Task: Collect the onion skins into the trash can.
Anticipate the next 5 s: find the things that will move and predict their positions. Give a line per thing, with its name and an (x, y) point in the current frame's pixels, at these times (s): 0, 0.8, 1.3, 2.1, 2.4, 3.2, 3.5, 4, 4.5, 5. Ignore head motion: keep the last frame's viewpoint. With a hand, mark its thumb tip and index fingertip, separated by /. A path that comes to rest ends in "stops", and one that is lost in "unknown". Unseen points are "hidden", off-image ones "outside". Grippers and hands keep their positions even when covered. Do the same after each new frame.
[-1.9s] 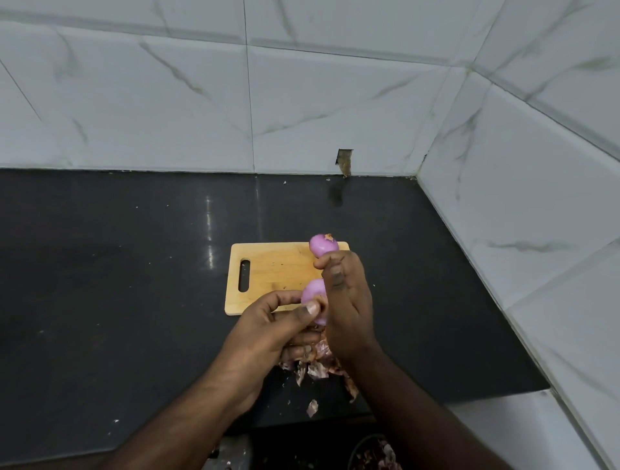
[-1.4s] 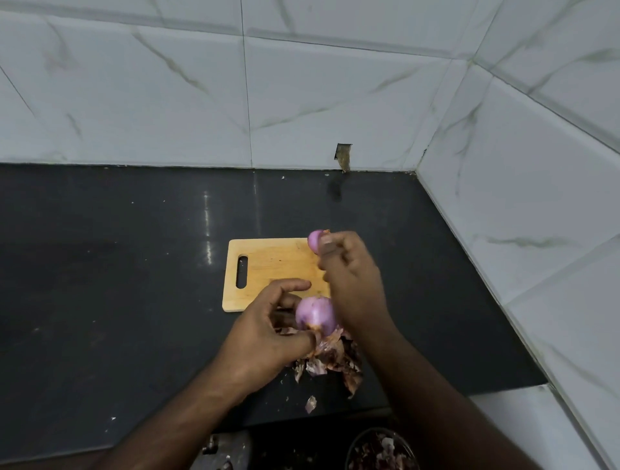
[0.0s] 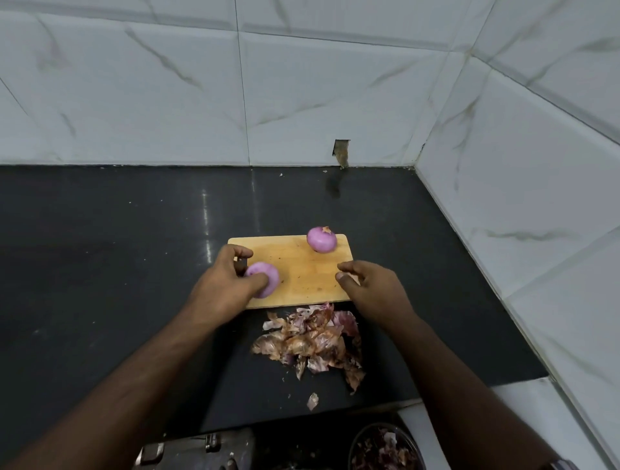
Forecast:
peeled purple onion: (263, 279) (255, 262) (275, 261) (292, 272) stops
left hand: (268, 277)/(253, 254) (250, 258)/(244, 258) (275, 253)/(269, 256) (315, 401)/(274, 305) (312, 374)/(280, 305) (301, 382)/(291, 324) (305, 374)/(300, 324) (303, 363)/(305, 344) (301, 345)/(310, 335) (296, 344)/(299, 322)
right hand: (341, 272)/(340, 262) (279, 292)/(270, 267) (311, 303)/(293, 288) (360, 391)/(352, 310) (340, 374)/(335, 306) (317, 382)/(322, 306) (312, 379)/(313, 309) (301, 376)/(308, 324) (304, 361)/(307, 316) (317, 345)/(317, 326)

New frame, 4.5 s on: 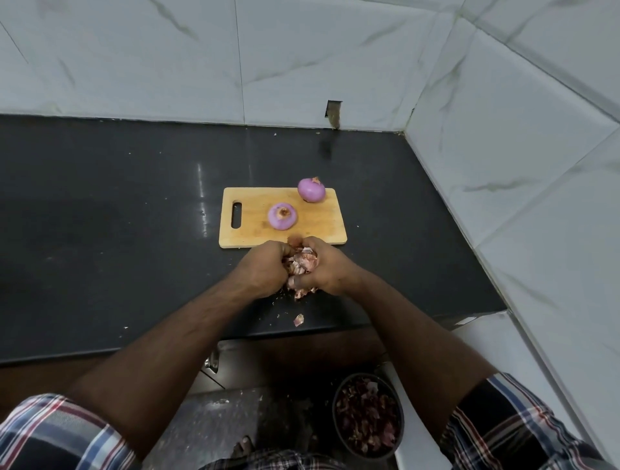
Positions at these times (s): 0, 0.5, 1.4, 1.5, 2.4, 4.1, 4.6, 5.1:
bunch of onion skins: (301, 265) (301, 267) (302, 272) (302, 272) (297, 262) hidden hidden (271, 262)
left hand: (289, 275)/(298, 268) (285, 273)/(287, 254) (291, 283)/(286, 266) (288, 274)/(288, 269) (287, 236)/(297, 251) unknown
right hand: (291, 287)/(295, 253) (303, 274)/(304, 260) (300, 280)/(292, 253) (295, 283)/(290, 254) (298, 252)/(300, 249) (281, 234)/(273, 219) (291, 235)/(283, 223) (285, 237)/(283, 223)

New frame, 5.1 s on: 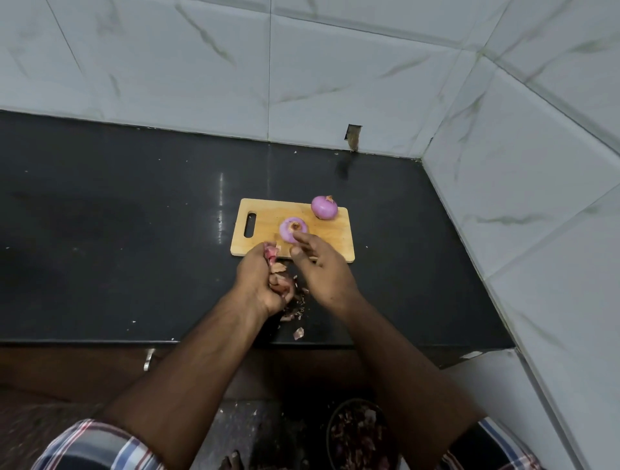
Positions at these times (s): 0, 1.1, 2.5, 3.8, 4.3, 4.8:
bunch of onion skins: (277, 272) (230, 291) (276, 367) (259, 367) (246, 367) (241, 370)
left hand: (275, 244)/(275, 252) (235, 264)/(235, 269) (270, 350)/(281, 337) (236, 337)/(261, 329) (227, 338)/(246, 329) (226, 339)/(246, 331)
right hand: (293, 249)/(292, 237) (284, 293)/(293, 264) (281, 345)/(257, 328) (270, 327)/(251, 305) (243, 319)/(227, 296) (241, 350)/(221, 333)

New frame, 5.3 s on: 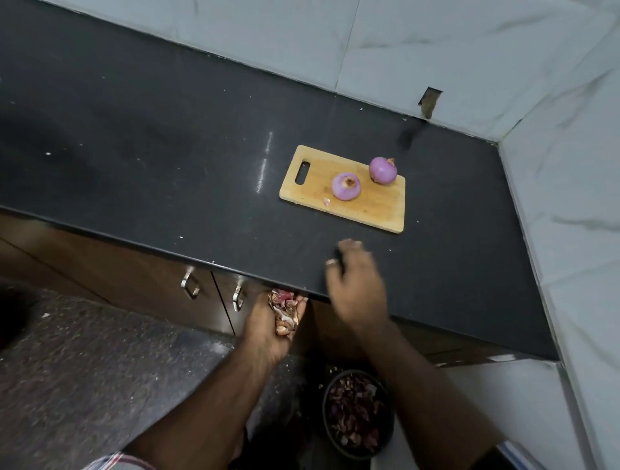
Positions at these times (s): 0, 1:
bunch of onion skins: (285, 311) (397, 379)
left hand: (280, 290)/(294, 287) (395, 354)/(407, 357)
right hand: (333, 260)/(341, 243) (414, 373)/(411, 356)

